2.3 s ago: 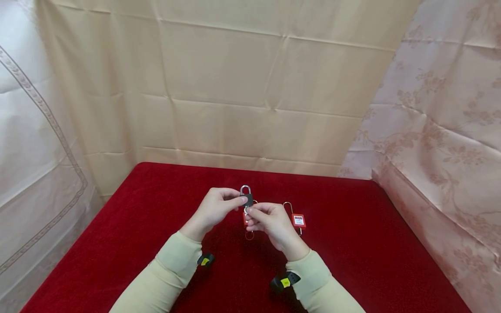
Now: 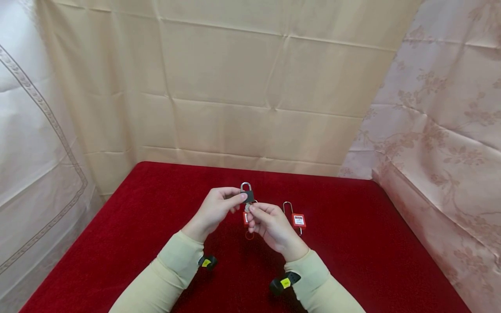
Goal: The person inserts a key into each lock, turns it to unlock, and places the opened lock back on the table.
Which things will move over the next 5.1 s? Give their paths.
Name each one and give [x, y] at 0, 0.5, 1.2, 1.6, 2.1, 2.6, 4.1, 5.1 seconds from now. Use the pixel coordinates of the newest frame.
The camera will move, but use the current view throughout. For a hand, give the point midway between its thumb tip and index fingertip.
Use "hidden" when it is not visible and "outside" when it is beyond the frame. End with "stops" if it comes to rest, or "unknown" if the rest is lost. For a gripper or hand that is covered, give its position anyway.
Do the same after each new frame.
black padlock with silver shackle: [247, 195] [248, 195] [247, 195] [247, 195] [248, 196] [250, 199] [262, 214] [262, 215]
small silver key: [247, 208] [248, 208] [247, 207] [247, 207] [248, 208] [250, 210] [260, 227] [260, 227]
left hand: [247, 196] [248, 196] [246, 195] [246, 195] [247, 197] [250, 200] [262, 213] [263, 215]
right hand: [250, 211] [251, 211] [247, 210] [248, 209] [263, 197] [285, 182] [267, 197] [267, 200]

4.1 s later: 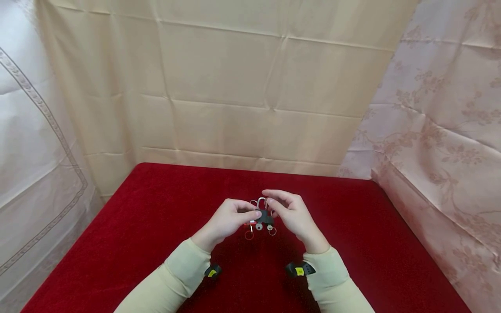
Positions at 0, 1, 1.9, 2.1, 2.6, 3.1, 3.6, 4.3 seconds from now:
black padlock with silver shackle: [261, 214] [261, 215] [262, 216] [262, 217] [264, 222] [264, 222] [258, 213] [252, 206]
small silver key: [259, 227] [259, 227] [260, 228] [260, 230] [262, 234] [262, 235] [257, 226] [251, 217]
left hand: [261, 214] [262, 215] [262, 216] [262, 217] [265, 222] [265, 223] [260, 214] [253, 206]

